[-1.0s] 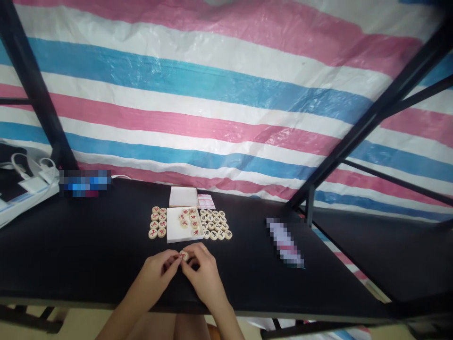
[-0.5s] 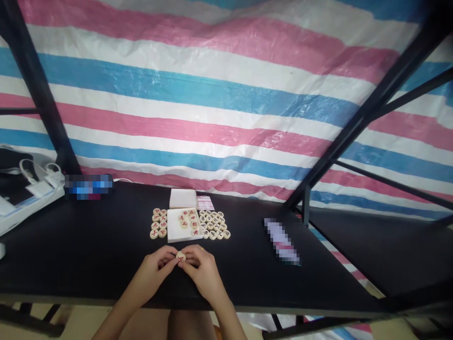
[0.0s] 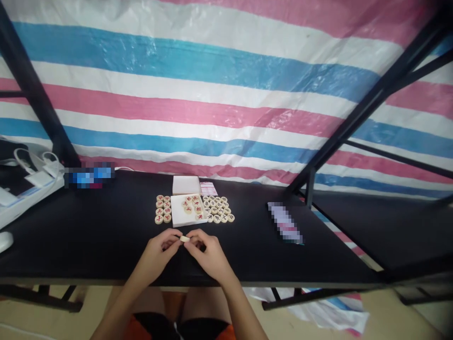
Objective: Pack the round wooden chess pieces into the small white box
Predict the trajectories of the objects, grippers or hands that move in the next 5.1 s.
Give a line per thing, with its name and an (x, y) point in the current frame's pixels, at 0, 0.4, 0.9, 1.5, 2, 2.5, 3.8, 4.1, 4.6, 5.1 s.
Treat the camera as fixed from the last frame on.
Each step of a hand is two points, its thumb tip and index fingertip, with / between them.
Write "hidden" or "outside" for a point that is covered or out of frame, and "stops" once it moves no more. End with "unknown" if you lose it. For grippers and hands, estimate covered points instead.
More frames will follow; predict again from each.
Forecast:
round wooden chess piece, red character: (185, 239) (185, 239) (183, 242) (149, 206) (154, 199) stops
round wooden chess piece, red character: (188, 209) (188, 209) (188, 209) (188, 209) (188, 209) (188, 210) (187, 242) (187, 243) stops
left hand: (182, 242)/(184, 239) (183, 242)/(182, 228) (184, 246)/(185, 236) (151, 210)/(150, 207) (153, 202)/(156, 196) (152, 201)/(157, 194) (183, 244)/(187, 241) (185, 241)/(187, 248) (182, 245)/(186, 242) (185, 248)/(191, 243)
right hand: (187, 243)/(186, 241) (188, 246)/(185, 236) (188, 247)/(181, 241) (194, 234)/(187, 228) (195, 226)/(191, 227) (192, 209)/(192, 208) (189, 245)/(186, 243) (190, 246)/(185, 244) (189, 249)/(187, 247) (190, 251)/(186, 250)

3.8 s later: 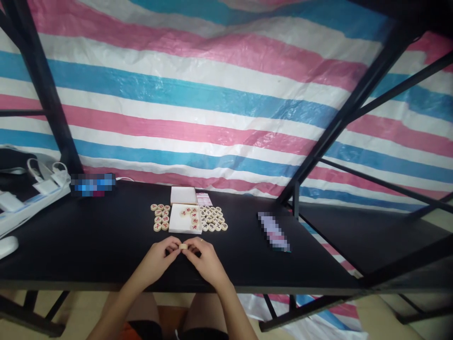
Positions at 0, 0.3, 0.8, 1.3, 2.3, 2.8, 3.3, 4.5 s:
round wooden chess piece, red character: (183, 246) (183, 246) (183, 249) (181, 249) (184, 245) (183, 245) (146, 214) (153, 212)
left hand: (180, 248)/(183, 246) (182, 244)/(183, 252) (179, 249)/(182, 247) (182, 251)/(188, 247) (181, 245)/(185, 251) (180, 248)/(183, 249) (146, 213)/(142, 221) (151, 211)/(152, 206)
right hand: (186, 249)/(183, 247) (186, 250)/(182, 248) (186, 253)/(183, 251) (186, 255)/(183, 254) (187, 251)/(182, 243) (186, 250)/(182, 241) (191, 245)/(186, 234) (192, 245)/(186, 238)

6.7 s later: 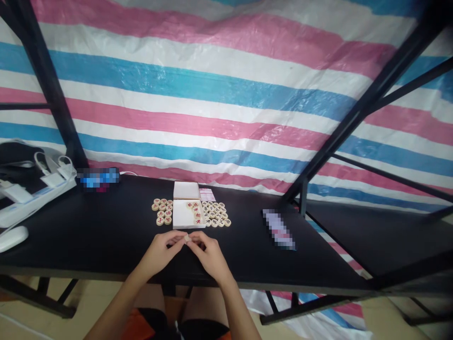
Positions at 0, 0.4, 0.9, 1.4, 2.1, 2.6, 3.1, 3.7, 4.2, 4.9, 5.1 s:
round wooden chess piece, red character: (186, 239) (188, 240) (185, 239) (187, 241) (185, 243) (178, 234) (150, 215) (153, 214) hidden hidden hidden
round wooden chess piece, red character: (197, 220) (197, 220) (197, 220) (197, 220) (197, 220) (197, 220) (197, 220) (197, 220) (195, 217) (195, 236) (194, 236)
left hand: (185, 240)/(189, 238) (184, 242)/(188, 238) (183, 245)/(187, 237) (186, 244)/(190, 239) (183, 246)/(188, 240) (176, 236)/(178, 231) (148, 217)/(151, 216) (156, 222)/(160, 221) (163, 224)/(169, 218) (164, 198)/(168, 197) (165, 198)/(171, 201)
right hand: (189, 243)/(186, 239) (192, 244)/(189, 242) (190, 245)/(187, 237) (190, 246)/(190, 244) (190, 247)/(186, 243) (197, 242)/(192, 234) (200, 221)/(195, 220) (201, 218)/(198, 216) (197, 218)/(194, 213) (194, 238)/(191, 221) (194, 238)/(190, 222)

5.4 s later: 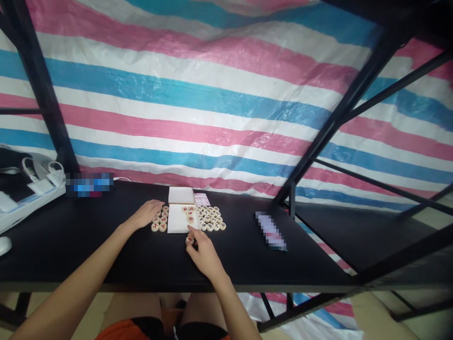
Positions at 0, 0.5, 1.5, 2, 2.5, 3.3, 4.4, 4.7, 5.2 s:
round wooden chess piece, red character: (190, 240) (189, 240) (182, 244) (183, 247) (184, 245) (179, 238) (146, 227) stops
left hand: (162, 202)/(166, 206) (147, 223)/(149, 214) (179, 244)/(182, 239) (177, 249)/(181, 248) (181, 246)/(184, 241) (175, 242)/(177, 237) (146, 233)/(150, 230) (173, 249)/(178, 246) (163, 250)/(168, 258)
right hand: (190, 242)/(186, 226) (189, 245)/(184, 234) (185, 247)/(181, 240) (185, 251)/(184, 247) (186, 251)/(184, 243) (187, 250)/(184, 242) (184, 230)/(186, 222) (193, 223)/(191, 220) (193, 220)/(191, 220)

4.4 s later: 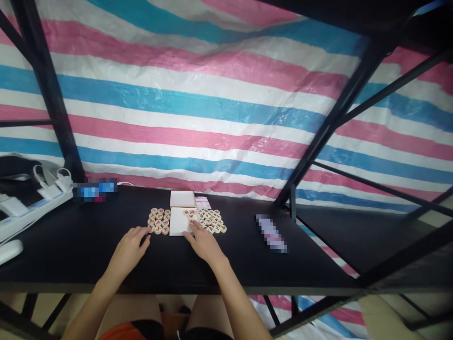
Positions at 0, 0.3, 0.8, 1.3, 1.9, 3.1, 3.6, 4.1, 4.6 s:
round wooden chess piece, red character: (192, 223) (193, 223) (192, 222) (188, 241) (186, 243) (185, 241) (182, 243) (181, 244) (143, 209)
left hand: (149, 236)/(153, 233) (175, 251)/(180, 249) (165, 252)/(171, 259) (175, 246)/(180, 248) (185, 246)/(186, 252) (180, 240)/(182, 249) (181, 242)/(184, 247) (185, 247)/(186, 245) (145, 211)/(143, 209)
right hand: (186, 233)/(188, 225) (194, 225)/(192, 223) (195, 223)/(193, 223) (189, 246)/(184, 239) (189, 249)/(183, 238) (188, 243)/(184, 240) (184, 250)/(181, 241) (187, 249)/(180, 245) (188, 247)/(183, 240)

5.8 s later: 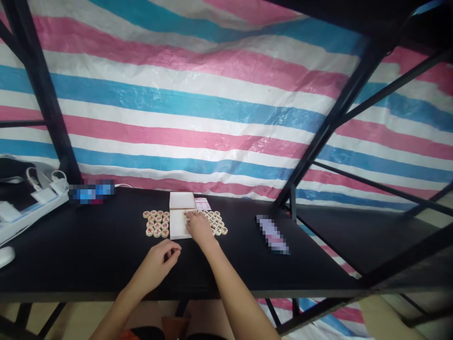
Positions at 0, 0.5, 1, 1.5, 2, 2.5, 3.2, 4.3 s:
round wooden chess piece, red character: (188, 218) (183, 250) (181, 252) (182, 252) (182, 249) (182, 250) (180, 250) (142, 221)
left hand: (178, 252)/(182, 252) (181, 252)/(184, 251) (180, 252)/(183, 249) (180, 254)/(184, 253) (179, 248)/(180, 257) (179, 252)/(182, 245) (181, 254)/(185, 245) (134, 220)/(136, 219)
right hand: (191, 222)/(187, 217) (184, 260)/(179, 245) (184, 256)/(177, 249) (186, 252)/(181, 248) (185, 254)/(181, 251) (184, 254)/(182, 250) (183, 255)/(181, 248) (188, 251)/(183, 247)

